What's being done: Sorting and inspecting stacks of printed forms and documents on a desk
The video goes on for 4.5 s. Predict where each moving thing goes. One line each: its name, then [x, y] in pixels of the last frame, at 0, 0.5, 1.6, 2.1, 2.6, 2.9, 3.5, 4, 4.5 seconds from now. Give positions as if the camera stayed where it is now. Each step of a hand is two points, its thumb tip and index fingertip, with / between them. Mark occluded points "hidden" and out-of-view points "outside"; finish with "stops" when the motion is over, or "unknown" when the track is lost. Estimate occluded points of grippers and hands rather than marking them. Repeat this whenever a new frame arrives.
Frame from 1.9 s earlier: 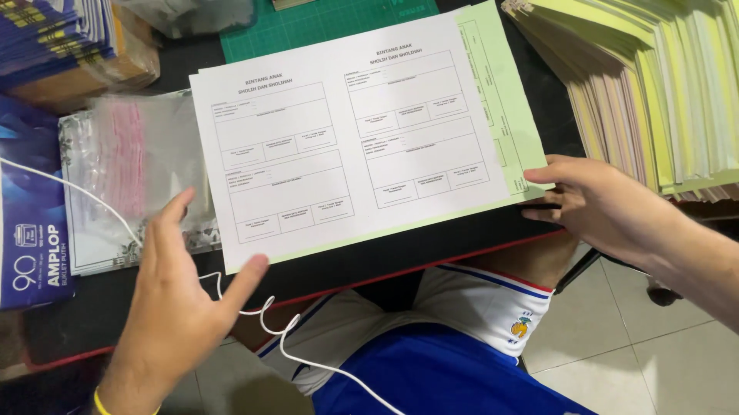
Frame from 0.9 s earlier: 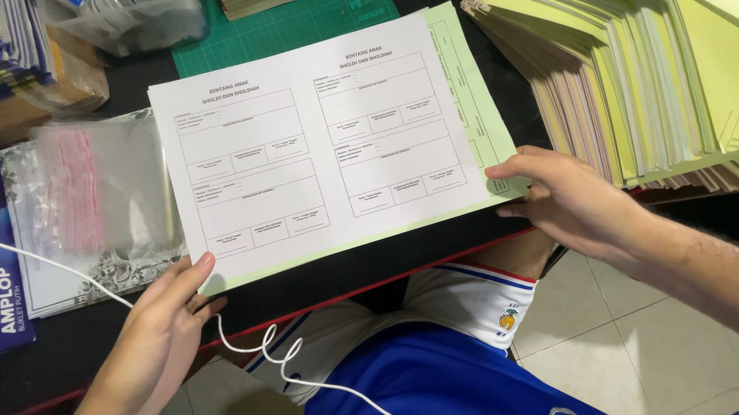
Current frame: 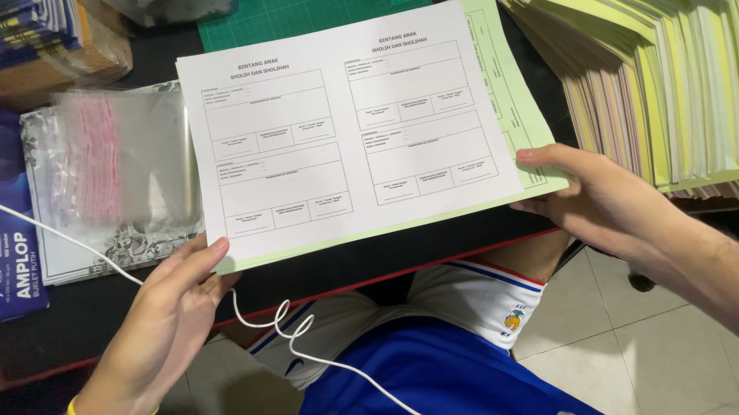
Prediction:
left hand: [222, 247]/[238, 230] [222, 244]/[248, 237] [224, 244]/[226, 248] [224, 248]/[223, 254] [225, 250]/[221, 254] [225, 249]/[232, 246] [222, 247]/[238, 239] [238, 226]/[246, 227] [250, 201]/[271, 190]
right hand: [519, 160]/[496, 144] [523, 160]/[491, 133] [526, 151]/[486, 121] [526, 151]/[493, 123] [525, 151]/[492, 121] [526, 152]/[493, 121] [525, 151]/[492, 122] [522, 152]/[489, 129] [519, 158]/[489, 133]

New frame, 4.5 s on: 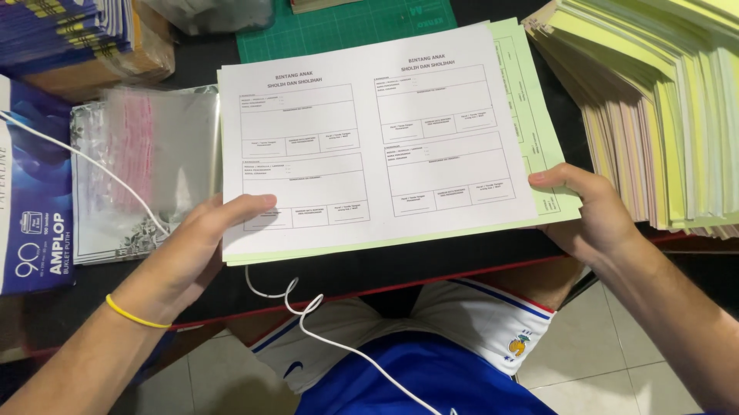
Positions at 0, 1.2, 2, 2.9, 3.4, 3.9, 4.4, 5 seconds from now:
stack of white, green and yellow printed forms: [390, 143] [384, 94] [380, 70] [391, 78] [392, 85] [392, 85] [395, 82] [397, 75]
left hand: [273, 202]/[292, 194] [264, 172]/[250, 126] [272, 126]/[277, 95] [286, 137]/[263, 95] [414, 225]/[434, 153] [471, 170]/[464, 135] [505, 164]/[489, 109] [498, 127]/[508, 117]
right hand: [533, 181]/[506, 155] [530, 137]/[506, 110] [512, 96]/[493, 74] [552, 94]/[521, 78] [540, 168]/[579, 112] [549, 154]/[574, 110] [557, 140]/[562, 108] [525, 150]/[551, 122]

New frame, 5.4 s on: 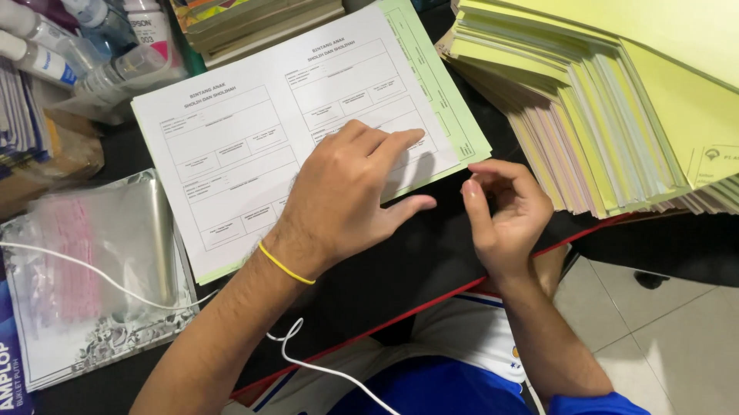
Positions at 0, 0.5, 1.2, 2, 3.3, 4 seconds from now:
left hand: [427, 209]/[412, 143] [383, 188]/[376, 156] [365, 185]/[382, 186] [424, 186]/[406, 149] [395, 175]/[419, 87] [421, 175]/[420, 91]
right hand: [471, 180]/[473, 172] [439, 186]/[436, 192] [478, 178]/[465, 180] [495, 160]/[490, 115] [482, 147]/[459, 138] [482, 150]/[457, 132]

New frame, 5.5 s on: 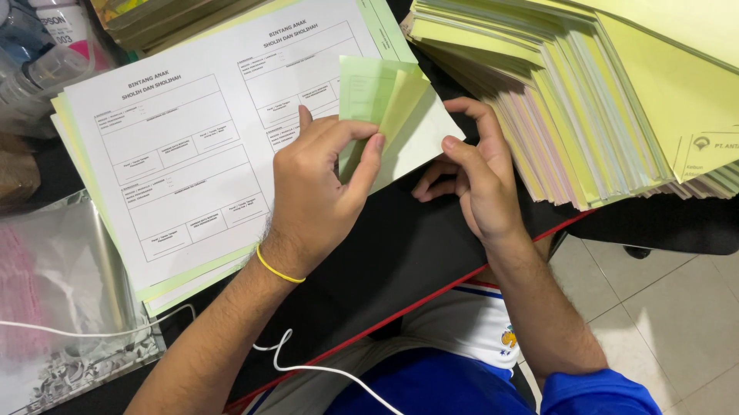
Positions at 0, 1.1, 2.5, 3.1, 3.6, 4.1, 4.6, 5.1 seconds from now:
left hand: [375, 138]/[377, 142] [406, 165]/[387, 111] [412, 160]/[389, 121] [395, 158]/[384, 114] [348, 156]/[425, 99] [411, 164]/[409, 99] [370, 170]/[392, 82] [392, 161]/[411, 110]
right hand: [445, 141]/[446, 112] [461, 138]/[435, 100] [460, 139]/[433, 103] [459, 140]/[435, 102] [458, 144]/[434, 103] [460, 142]/[436, 102] [450, 143]/[436, 103] [453, 145]/[437, 103]

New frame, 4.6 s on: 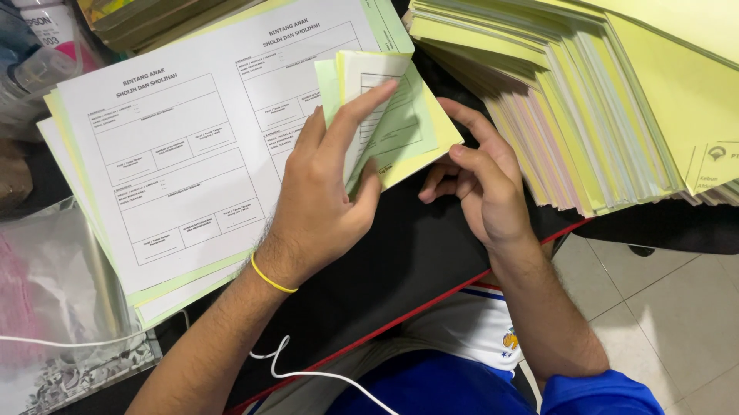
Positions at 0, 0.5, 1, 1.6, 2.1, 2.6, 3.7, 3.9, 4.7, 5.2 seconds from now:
left hand: [366, 178]/[388, 88] [390, 168]/[408, 116] [403, 159]/[385, 94] [354, 185]/[362, 80] [392, 163]/[395, 99] [371, 174]/[379, 88] [366, 138]/[360, 143] [372, 141]/[362, 150] [387, 150]/[382, 144] [379, 145]/[370, 143]
right hand: [450, 149]/[436, 105] [453, 150]/[437, 105] [453, 138]/[431, 134] [449, 151]/[433, 140] [447, 151]/[427, 124] [448, 149]/[425, 126] [431, 132]/[403, 138] [429, 126]/[403, 131] [421, 129]/[407, 123] [419, 130]/[408, 123]

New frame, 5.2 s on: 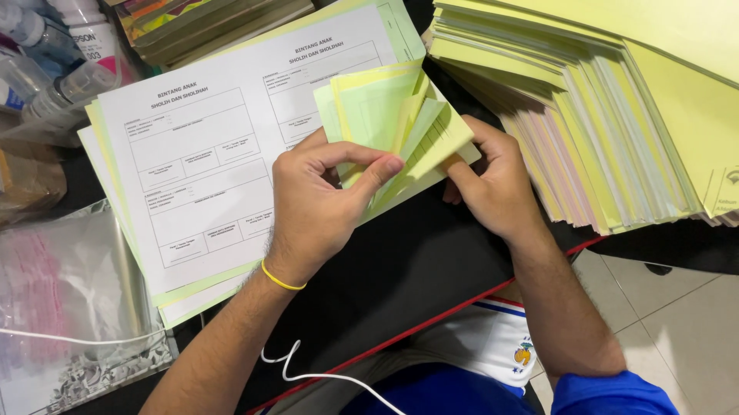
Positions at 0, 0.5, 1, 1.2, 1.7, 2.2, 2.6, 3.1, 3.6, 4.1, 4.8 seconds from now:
left hand: [399, 161]/[390, 159] [407, 177]/[391, 101] [420, 171]/[405, 125] [427, 172]/[400, 126] [372, 199]/[393, 109] [379, 193]/[391, 102] [387, 182]/[387, 101] [409, 179]/[410, 118] [374, 168]/[408, 118] [381, 158]/[389, 119] [416, 185]/[410, 118]
right hand: [437, 147]/[426, 140] [423, 148]/[420, 135] [460, 154]/[442, 112] [471, 145]/[442, 109] [472, 145]/[443, 114] [463, 150]/[446, 117] [453, 146]/[446, 121] [441, 149]/[445, 124] [449, 153]/[446, 123] [458, 155]/[446, 123] [444, 151]/[447, 124]

